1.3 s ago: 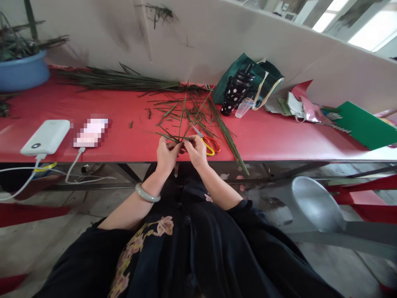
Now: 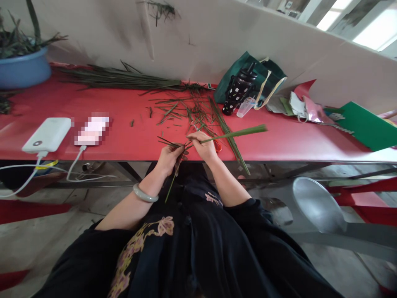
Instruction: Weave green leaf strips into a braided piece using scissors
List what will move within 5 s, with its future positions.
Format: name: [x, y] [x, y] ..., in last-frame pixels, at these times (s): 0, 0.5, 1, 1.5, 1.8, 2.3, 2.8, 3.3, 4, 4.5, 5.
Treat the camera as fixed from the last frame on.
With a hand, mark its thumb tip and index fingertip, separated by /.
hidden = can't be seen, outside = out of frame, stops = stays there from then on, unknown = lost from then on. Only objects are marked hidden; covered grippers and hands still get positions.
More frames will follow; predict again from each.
left hand: [187, 146]/[185, 148] [188, 146]/[187, 149] [187, 150]/[186, 149] [182, 145]/[182, 149] [183, 145]/[182, 149] [185, 149]/[182, 149] [186, 154]/[183, 150] [184, 155]/[182, 149] [186, 154]/[182, 150] [184, 148]/[179, 148] [184, 147]/[183, 149]
right hand: [193, 138]/[186, 138] [194, 139]/[188, 137] [195, 139]/[190, 136] [190, 137]/[191, 135] [184, 141]/[186, 140] [183, 143]/[184, 146] [183, 144]/[185, 148] [184, 143]/[184, 148] stops

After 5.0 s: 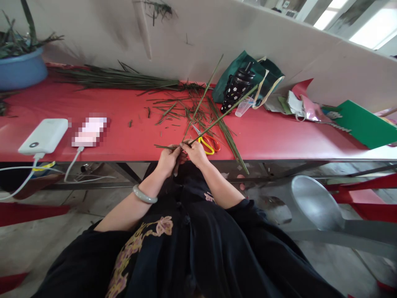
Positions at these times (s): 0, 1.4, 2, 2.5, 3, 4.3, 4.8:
left hand: [182, 147]/[181, 149] [179, 145]/[179, 148] [177, 143]/[177, 146] [176, 144]/[176, 145] stops
right hand: [181, 144]/[180, 146] [181, 142]/[181, 141] [185, 136]/[184, 137] [180, 142]/[179, 141] [178, 145]/[179, 150] [178, 148]/[175, 139] [180, 150]/[172, 142]

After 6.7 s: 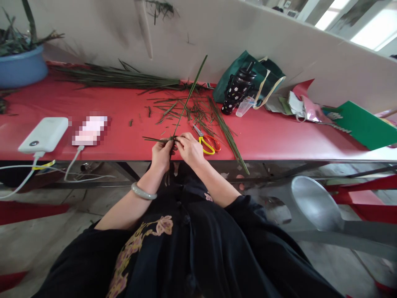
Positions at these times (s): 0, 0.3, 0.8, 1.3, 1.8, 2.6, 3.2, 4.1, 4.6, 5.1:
green woven leaf piece: [172, 141] [172, 142] [169, 143] [158, 138] [173, 143] [172, 146] [172, 148] [177, 148] [181, 149] [176, 147]
left hand: [173, 140]/[173, 141] [172, 141]/[173, 142] [167, 142]/[169, 142] [158, 135]/[157, 138] [173, 142]/[173, 141] [172, 141]/[173, 144] [173, 142]/[175, 146] [181, 146]/[180, 148] [182, 150]/[182, 150] [180, 147]/[179, 147]
right hand: [177, 142]/[175, 140] [177, 143]/[176, 146] [170, 157]/[172, 159] [175, 163]/[178, 164] [178, 147]/[174, 147] [179, 148]/[175, 145] [179, 150]/[175, 148] [178, 143]/[178, 145] [182, 145]/[182, 146] [180, 145]/[181, 149]

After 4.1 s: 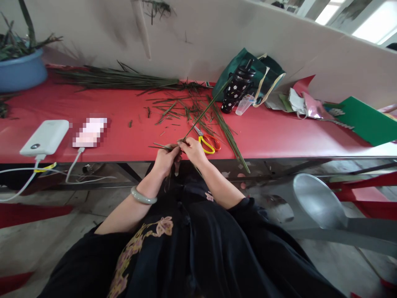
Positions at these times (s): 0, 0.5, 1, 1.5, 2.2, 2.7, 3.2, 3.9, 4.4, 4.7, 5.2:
right hand: [178, 143]/[178, 145] [182, 145]/[181, 146] [180, 145]/[180, 149] [180, 148]/[182, 154] [181, 146]/[179, 145] [181, 141]/[182, 146] [182, 140]/[180, 144] [183, 140]/[184, 146] [182, 140]/[182, 144] [184, 139]/[183, 144] [186, 137]/[185, 136]

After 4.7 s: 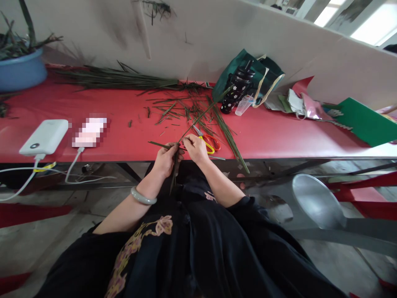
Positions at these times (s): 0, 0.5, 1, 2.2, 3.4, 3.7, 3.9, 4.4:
green woven leaf piece: [177, 147] [176, 147] [179, 148] [176, 149] [175, 148] [171, 149] stops
right hand: [184, 139]/[183, 144] [186, 137]/[184, 136] [186, 134]/[185, 134] [176, 140]/[176, 144] [174, 134]/[173, 137] [165, 145]/[163, 145] [175, 142]/[172, 141] [178, 147]/[176, 146]

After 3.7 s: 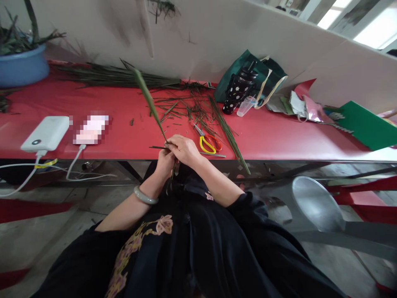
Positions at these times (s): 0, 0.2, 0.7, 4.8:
green woven leaf piece: [172, 149] [171, 146] [174, 147] [168, 127]
right hand: [168, 144]/[165, 145] [178, 142]/[174, 140] [180, 146]/[178, 146] unknown

